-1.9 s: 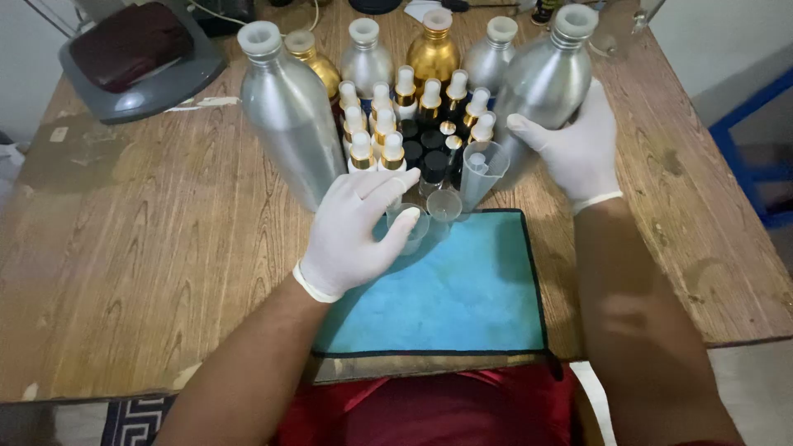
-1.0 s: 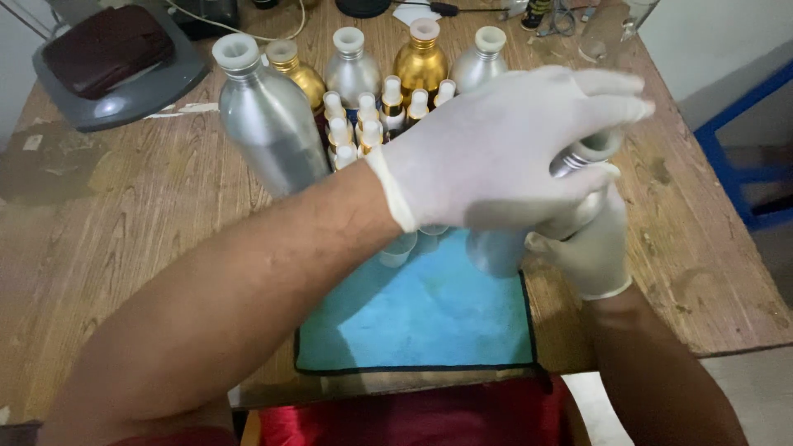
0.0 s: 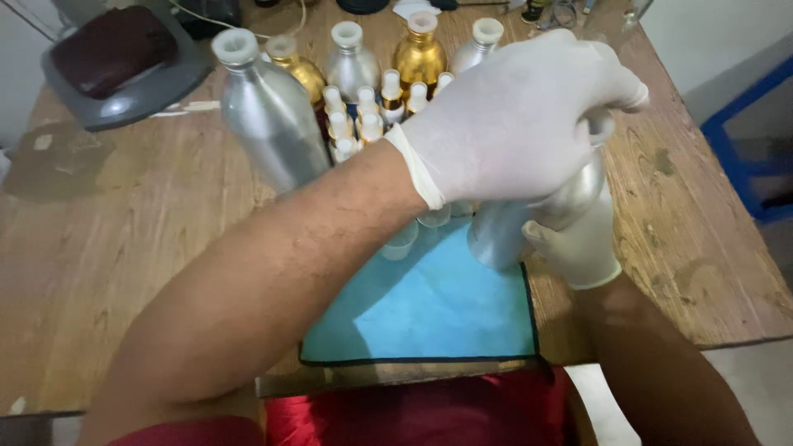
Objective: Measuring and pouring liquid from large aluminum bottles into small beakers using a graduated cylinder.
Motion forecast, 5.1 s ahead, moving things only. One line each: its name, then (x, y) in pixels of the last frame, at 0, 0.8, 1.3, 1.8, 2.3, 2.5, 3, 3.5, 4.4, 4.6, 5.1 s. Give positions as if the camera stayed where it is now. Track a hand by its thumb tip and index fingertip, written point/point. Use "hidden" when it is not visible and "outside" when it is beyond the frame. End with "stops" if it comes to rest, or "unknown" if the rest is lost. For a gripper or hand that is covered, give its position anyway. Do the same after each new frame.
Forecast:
large aluminum bottle: (545, 208) (522, 226) (525, 227) (544, 212) (530, 228) (554, 215) (546, 207) (534, 204) (511, 214) (505, 217) (496, 221)
white plastic bottle cap: (598, 124) (601, 127) (603, 132) (605, 123) (598, 136) (598, 133) (606, 98) (381, 228) (352, 212) (355, 214) (360, 217)
left hand: (595, 115)/(634, 96) (590, 161)/(662, 51) (592, 164)/(652, 72) (629, 143)/(618, 74) (594, 153)/(634, 113) (585, 143)/(620, 128) (651, 109)/(607, 55) (395, 249)/(387, 206) (359, 229)/(352, 197) (361, 229)/(355, 197) (364, 232)/(360, 201)
right hand: (525, 227)/(554, 144) (523, 226)/(531, 164) (524, 235)/(533, 197) (527, 229)/(565, 140) (522, 229)/(555, 158) (523, 236)/(555, 147) (500, 243)/(550, 144) (499, 249)/(527, 166) (501, 264)/(520, 171) (489, 267)/(501, 180) (485, 267)/(495, 189)

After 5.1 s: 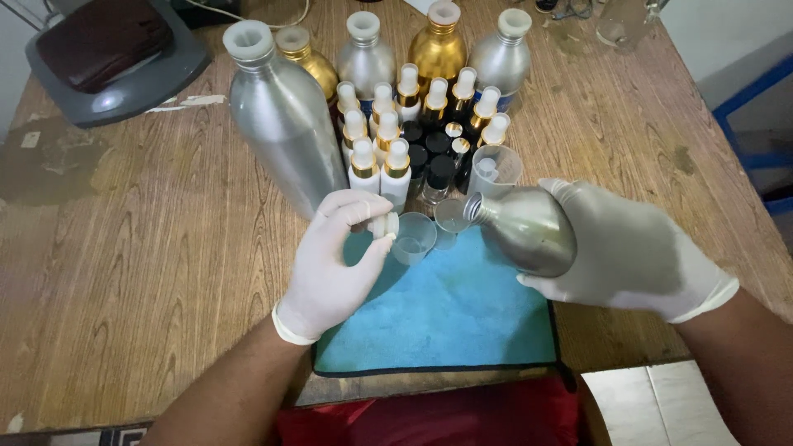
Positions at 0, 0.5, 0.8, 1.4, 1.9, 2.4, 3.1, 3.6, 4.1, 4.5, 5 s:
large aluminum bottle: (528, 228) (524, 230) (523, 230) (522, 231) (524, 230) (525, 229) (561, 238) (571, 270) (573, 271) (569, 268) (556, 267)
white plastic bottle cap: (384, 225) (386, 226) (385, 226) (383, 228) (384, 228) (384, 227) (439, 214) (620, 199) (660, 201) (656, 189) (648, 195)
left hand: (387, 241)/(385, 209) (388, 240)/(386, 208) (388, 241)/(386, 209) (387, 241)/(385, 209) (388, 241)/(386, 208) (387, 241)/(385, 209) (440, 227)/(423, 165) (695, 235)/(613, 190) (704, 235)/(627, 180) (666, 196)/(649, 187) (690, 244)/(711, 131)
right hand: (516, 277)/(527, 193) (515, 281)/(524, 196) (519, 283)/(528, 195) (518, 284)/(529, 197) (526, 284)/(530, 200) (526, 280)/(536, 200) (542, 298)/(564, 184) (536, 301)/(544, 210) (537, 290)/(568, 201) (537, 293)/(581, 177) (527, 287)/(552, 213)

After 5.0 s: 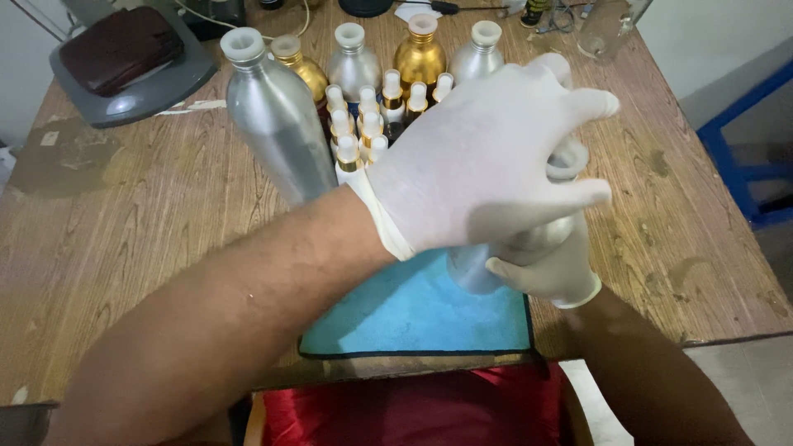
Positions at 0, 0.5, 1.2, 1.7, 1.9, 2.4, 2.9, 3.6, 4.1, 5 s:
large aluminum bottle: (518, 245) (518, 239) (559, 256) (556, 227) (520, 260) (529, 255) (536, 242) (531, 238) (583, 203) (530, 98)
white plastic bottle cap: (566, 157) (566, 146) (533, 170) (557, 150) (565, 152) (550, 158) (554, 146) (550, 153) (672, 157) (572, 28)
left hand: (598, 197)/(614, 100) (603, 165)/(603, 81) (530, 187)/(596, 163) (532, 201)/(613, 143) (599, 209)/(615, 81) (559, 187)/(596, 80) (578, 186)/(566, 119) (565, 179)/(576, 111) (498, 191)/(512, 119) (367, 229)/(368, 196)
right hand: (491, 265)/(514, 195) (487, 257)/(533, 161) (477, 252)/(479, 205) (492, 266)/(495, 179) (488, 266)/(480, 199) (492, 279)/(508, 190) (482, 270)/(492, 170) (494, 270)/(500, 175) (536, 256)/(571, 156) (496, 129)/(552, 79)

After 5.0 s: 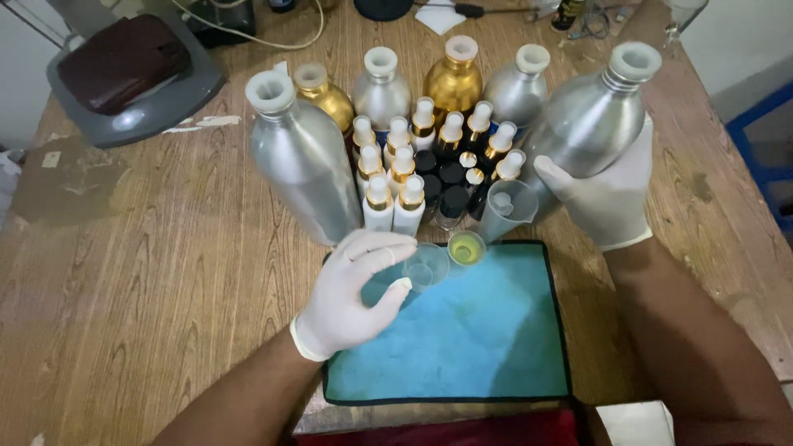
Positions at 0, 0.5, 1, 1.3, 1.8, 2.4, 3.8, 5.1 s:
left hand: (405, 283)/(408, 252) (422, 298)/(419, 234) (422, 292)/(419, 236) (424, 290)/(421, 234) (438, 299)/(418, 231) (422, 305)/(413, 234) (425, 295)/(415, 254) (427, 298)/(416, 258)
right hand: (540, 167)/(605, 113) (535, 191)/(611, 89) (509, 272)/(514, 241) (477, 284)/(470, 239) (453, 276)/(450, 254) (485, 292)/(505, 272) (485, 281)/(503, 264) (465, 263)/(466, 252)

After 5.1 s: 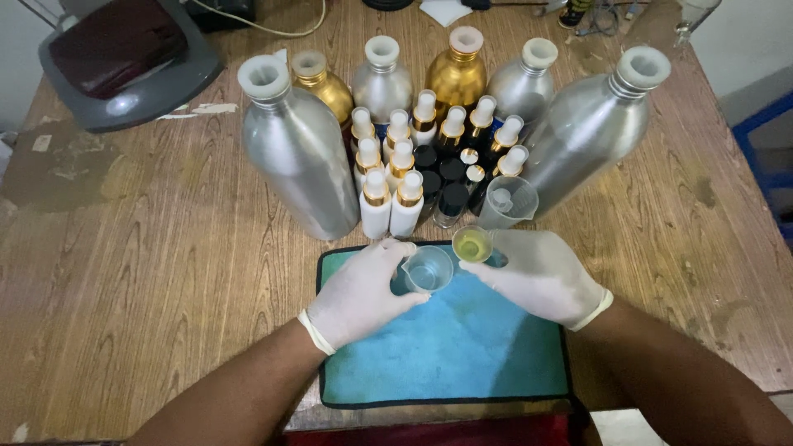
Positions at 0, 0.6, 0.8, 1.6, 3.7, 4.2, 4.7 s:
small clear graduated cylinder: (472, 247) (462, 255) (457, 256) (455, 258) (453, 255) (482, 265) (487, 251)
left hand: (425, 299)/(416, 258) (428, 298)/(417, 255) (427, 299)/(418, 255) (426, 297)/(415, 254) outside (423, 325)/(438, 315) (326, 250)/(301, 242)
right hand: (465, 264)/(466, 254) (474, 268)/(472, 246) (474, 271)/(472, 249) (480, 271)/(473, 241) (477, 277)/(468, 248) (489, 288)/(472, 260) (493, 279)/(485, 253)

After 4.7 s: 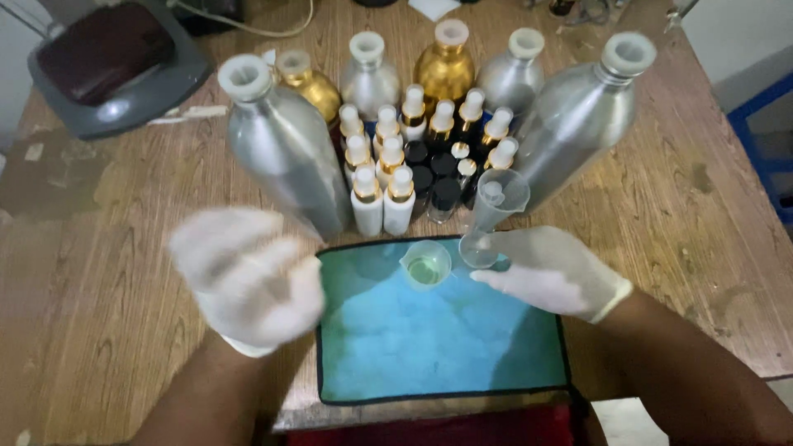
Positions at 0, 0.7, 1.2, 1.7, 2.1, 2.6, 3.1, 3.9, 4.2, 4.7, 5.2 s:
large aluminum bottle: (286, 156) (286, 156) (275, 165) (247, 209) (330, 252) (317, 261) (332, 258) (332, 265) stops
white plastic bottle cap: (244, 76) (244, 76) (232, 91) (171, 146) (312, 211) (300, 226) (313, 221) (322, 221) (310, 225) (316, 224) (318, 223)
left hand: (316, 253)/(289, 245) (331, 204)/(220, 133) (323, 199)/(249, 140) (298, 260)/(232, 159) (333, 314)/(343, 208) (292, 319)/(295, 180) (297, 264)/(331, 156) (303, 259)/(339, 210) (320, 285)/(345, 192) (293, 259)/(336, 224) (289, 255)/(338, 224)
right hand: (487, 278)/(478, 252) (529, 293)/(498, 229) (503, 243)/(491, 190) (502, 230)/(489, 172) (406, 287)/(390, 162) (349, 309)/(322, 193) (354, 305)/(324, 193) (356, 311)/(325, 186) (355, 315)/(320, 190) (355, 313)/(323, 184) (358, 314)/(324, 184)

